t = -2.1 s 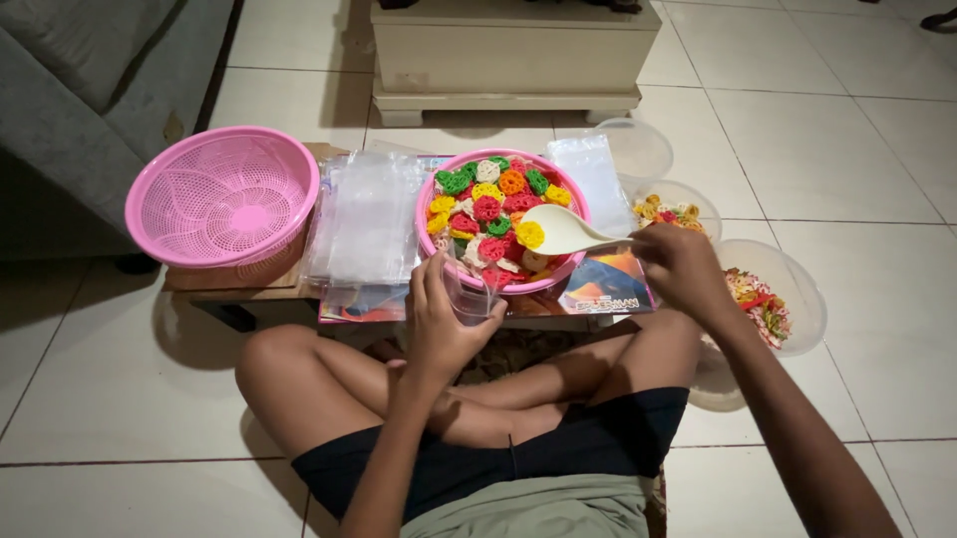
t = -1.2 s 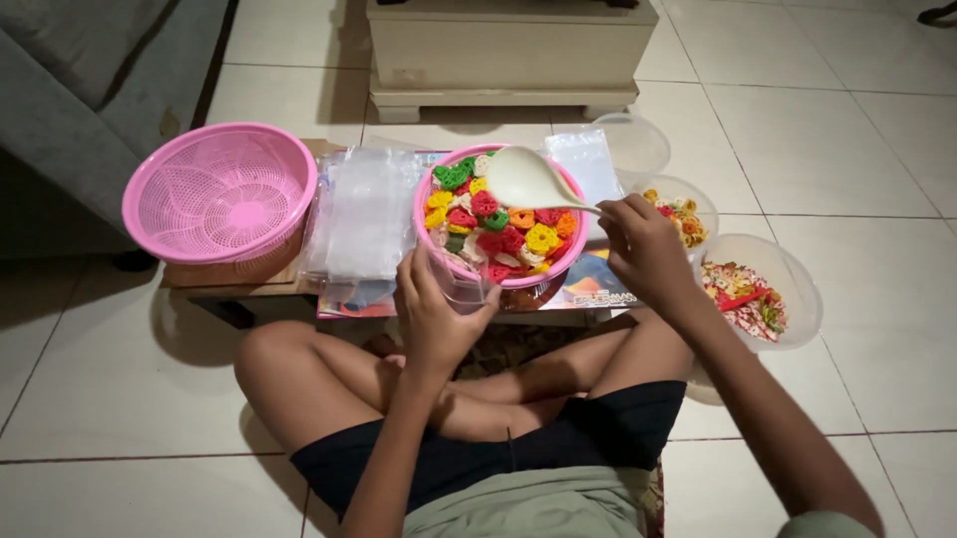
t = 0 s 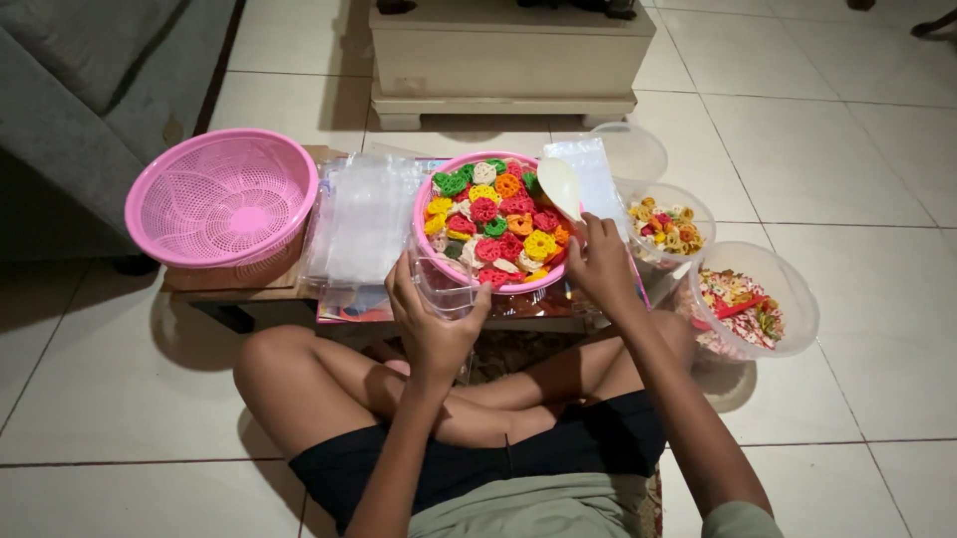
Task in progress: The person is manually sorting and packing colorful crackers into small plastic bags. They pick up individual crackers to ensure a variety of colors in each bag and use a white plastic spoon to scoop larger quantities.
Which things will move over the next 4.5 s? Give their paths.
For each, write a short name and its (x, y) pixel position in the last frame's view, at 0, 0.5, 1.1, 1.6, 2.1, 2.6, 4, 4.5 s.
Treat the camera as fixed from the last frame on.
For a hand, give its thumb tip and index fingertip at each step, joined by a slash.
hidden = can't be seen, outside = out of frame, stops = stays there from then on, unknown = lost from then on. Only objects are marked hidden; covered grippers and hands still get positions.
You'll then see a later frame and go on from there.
clear plastic bag of crackers: (446, 287) (444, 286) (467, 284) (479, 300) (479, 297) (483, 298) (493, 304) (489, 305)
yellow wheel cracker: hidden hidden (490, 317) (507, 304) (509, 293) (509, 290) (521, 293) (516, 300)
left hand: (490, 290)/(411, 252) (488, 288)/(407, 248) (509, 290)/(396, 226) (480, 324)/(467, 290) (489, 324)/(473, 296) (499, 334)/(477, 294) (516, 337)/(503, 311) (507, 337)/(496, 317)
right hand: (572, 240)/(580, 216) (581, 239)/(597, 213) (485, 340)/(481, 323) (505, 327)/(498, 300) (497, 341)/(503, 313) (506, 340)/(511, 311) (514, 347)/(519, 331) (528, 341)/(526, 323)

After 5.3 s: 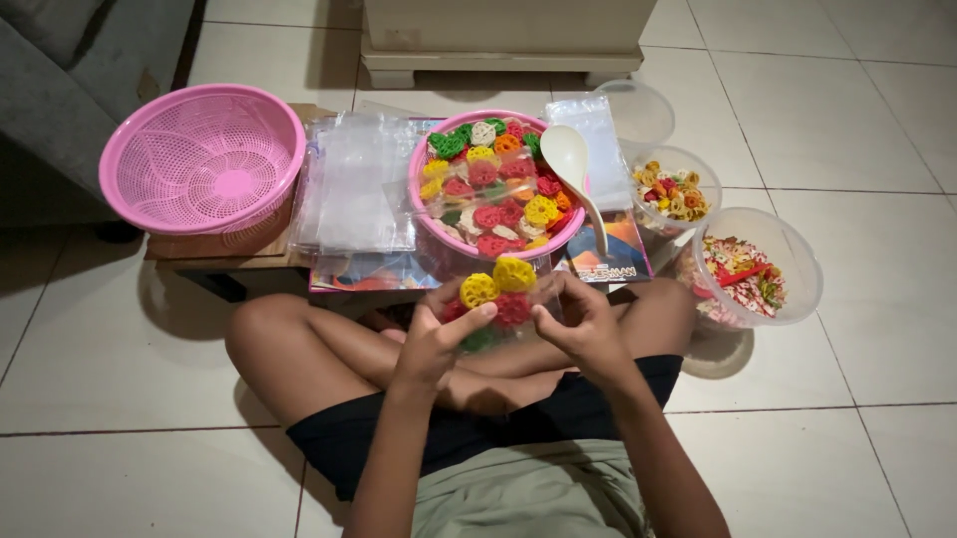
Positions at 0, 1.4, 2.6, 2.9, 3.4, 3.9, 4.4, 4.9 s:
yellow wheel cracker: (513, 273) (478, 248) (505, 272) (483, 257) (493, 268) (484, 276) (482, 270) (489, 279)
left hand: (506, 310)/(496, 287) (481, 289)/(465, 258) (514, 300)/(500, 282) (493, 294)/(480, 270) (504, 306)/(483, 278) (499, 300)/(477, 281) (505, 290)/(479, 268) (511, 300)/(490, 269)
right hand: (525, 308)/(533, 311) (521, 307)/(528, 275) (547, 298)/(561, 299) (544, 298)/(549, 290) (548, 289)/(551, 289) (539, 295)/(540, 294) (517, 299)/(535, 303) (533, 287)/(542, 287)

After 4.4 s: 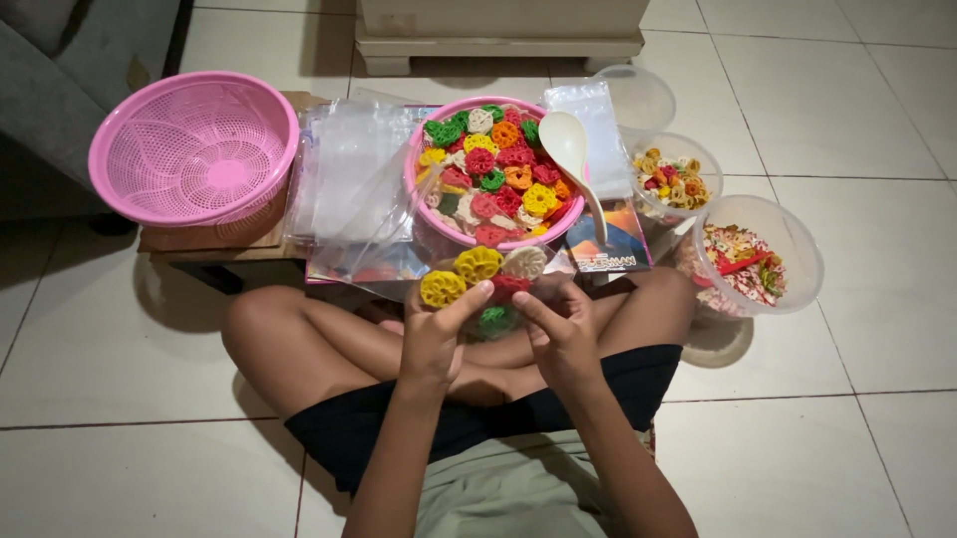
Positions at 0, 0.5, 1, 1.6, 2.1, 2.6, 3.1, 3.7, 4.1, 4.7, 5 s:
clear plastic bag of crackers: (474, 275) (479, 281) (478, 280) (485, 280) (488, 281) (489, 282) (485, 283) (486, 282) (483, 285) (481, 263) (495, 258)
yellow wheel cracker: (478, 265) (486, 274) (487, 273) (491, 273) (498, 278) (501, 277) (497, 277) (494, 278) (491, 282) (487, 260) (508, 261)
left hand: (502, 285)/(476, 263) (508, 295)/(487, 263) (508, 294)/(488, 268) (525, 296)/(497, 260) (532, 305)/(505, 267) (536, 291)/(510, 261) (532, 302)/(496, 264) (532, 302)/(494, 255) (529, 304)/(490, 260) (504, 266)/(481, 237) (519, 275)/(503, 245)
right hand: (515, 293)/(533, 297) (531, 281)/(540, 281) (545, 288)/(541, 284) (548, 288)/(546, 288) (556, 287)/(559, 288) (554, 281)/(556, 271) (551, 287)/(558, 285) (557, 288)/(557, 288) (553, 290)/(548, 287) (542, 302)/(539, 291) (520, 296)/(524, 283)

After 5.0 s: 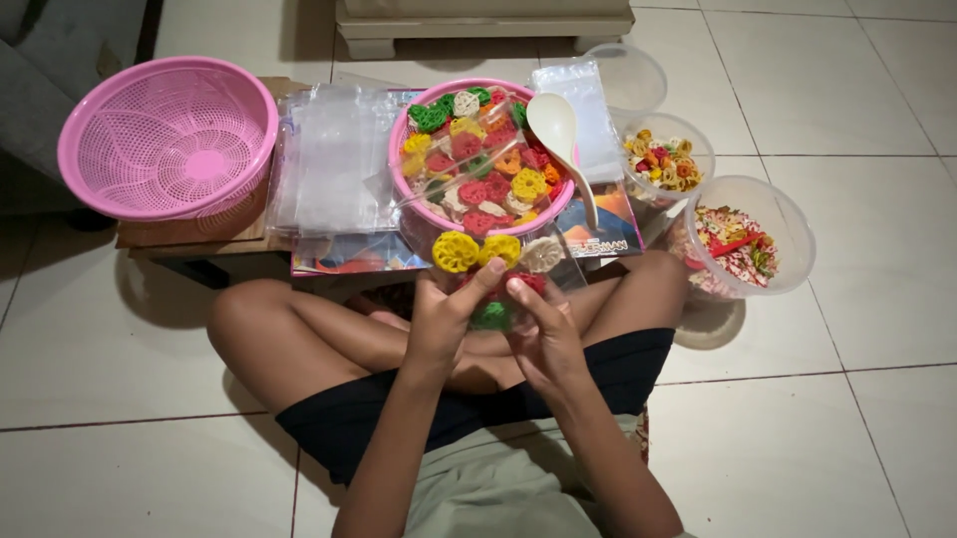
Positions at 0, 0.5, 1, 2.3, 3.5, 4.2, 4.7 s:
clear plastic bag of crackers: (486, 248) (488, 245) (496, 246) (504, 254) (515, 260) (493, 267) (438, 270)
yellow wheel cracker: (499, 251) (501, 248) (509, 263) (513, 270) (500, 277) (468, 286) (442, 294)
left hand: (510, 266)/(493, 235) (495, 252)/(492, 236) (477, 234)/(492, 227) (502, 284)/(493, 248) (477, 275)/(407, 203) (542, 307)/(461, 186) (480, 291)/(409, 186)
right hand: (512, 287)/(516, 274) (533, 276)/(527, 251) (549, 269)/(544, 261) (532, 278)/(526, 264) (526, 266)/(527, 244) (489, 336)/(484, 271) (585, 181)/(604, 161)

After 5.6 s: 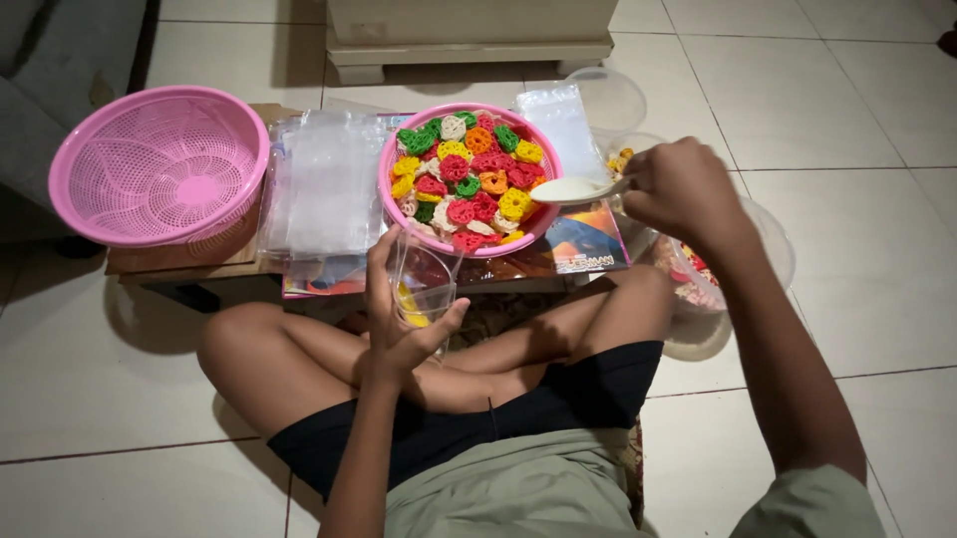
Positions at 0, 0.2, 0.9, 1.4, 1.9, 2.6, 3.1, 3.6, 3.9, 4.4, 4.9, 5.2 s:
white plastic spoon: (573, 190) (555, 187) (547, 181) (541, 201) (506, 257) (518, 210) (544, 200) (544, 200) (537, 201) (542, 195) (537, 218) (524, 217)
clear plastic bag of crackers: (423, 287) (423, 287) (434, 276) (447, 276) (461, 280) (450, 272) (428, 273) (416, 273) (412, 271) (411, 275) stops
red wheel cracker: (523, 175) (523, 175) (518, 168) (503, 189) (461, 264) (427, 292) (416, 298) (411, 300) (408, 300) stops
yellow wheel cracker: (514, 203) (514, 203) (514, 203) (514, 203) (514, 203) (514, 203) (514, 203) (514, 203) (514, 203) (514, 203) (489, 218) (480, 204)
left hand: (467, 308)/(399, 230) (468, 306)/(398, 230) (478, 302)/(410, 223) (483, 296)/(419, 216) (501, 303)/(440, 215) (485, 300)/(415, 208) (479, 307)/(389, 209) (477, 310)/(371, 211) (472, 305)/(369, 213) (466, 306)/(362, 221) stops
right hand: (627, 197)/(628, 181) (602, 191)/(604, 177) (596, 211)/(595, 197) (629, 233)/(619, 212) (606, 260)/(590, 241) (621, 221)/(605, 208) (608, 216)/(602, 200) (602, 207)/(596, 196) (604, 214)/(598, 203) (602, 204)/(600, 198) (603, 213)/(600, 203) (585, 237)/(579, 216)

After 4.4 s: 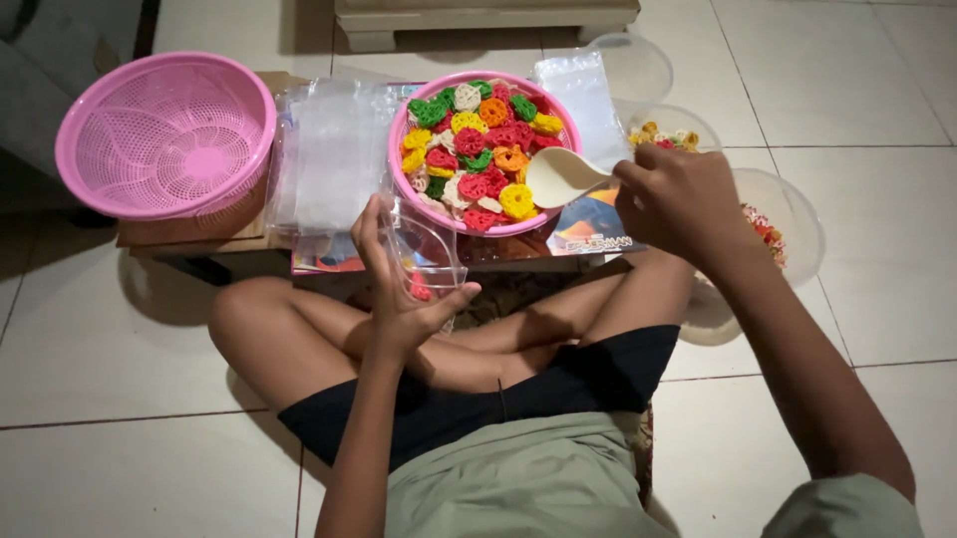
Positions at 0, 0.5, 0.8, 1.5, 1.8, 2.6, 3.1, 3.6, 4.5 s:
white plastic spoon: (565, 176) (559, 200) (544, 198) (538, 206) (518, 244) (537, 161) (530, 128) (540, 127) (539, 132)
clear plastic bag of crackers: (425, 257) (423, 260) (426, 262) (458, 261) (473, 271) (450, 263) (443, 261) (442, 254) (476, 267)
red wheel cracker: (419, 285) (416, 288) (417, 289) hidden hidden (432, 280) (430, 283) (434, 277) (483, 258)
yellow wheel cracker: (516, 199) (517, 202) (509, 186) (487, 192) (467, 255) (432, 255) (427, 255) (429, 252) (445, 250)
left hand: (482, 291)/(375, 199) (481, 291)/(377, 201) (484, 290)/(382, 202) (500, 292)/(419, 200) (509, 300)/(434, 201) (499, 281)/(403, 198) (495, 274)/(392, 201) (498, 266)/(391, 194) (446, 241)/(441, 228)
right hand: (627, 187)/(625, 180) (628, 196)/(624, 185) (607, 221)/(601, 198) (650, 229)/(634, 202) (622, 236)/(602, 220) (616, 202)/(604, 179) (555, 202)/(558, 167) (556, 186)/(581, 159) (511, 286)/(500, 270)

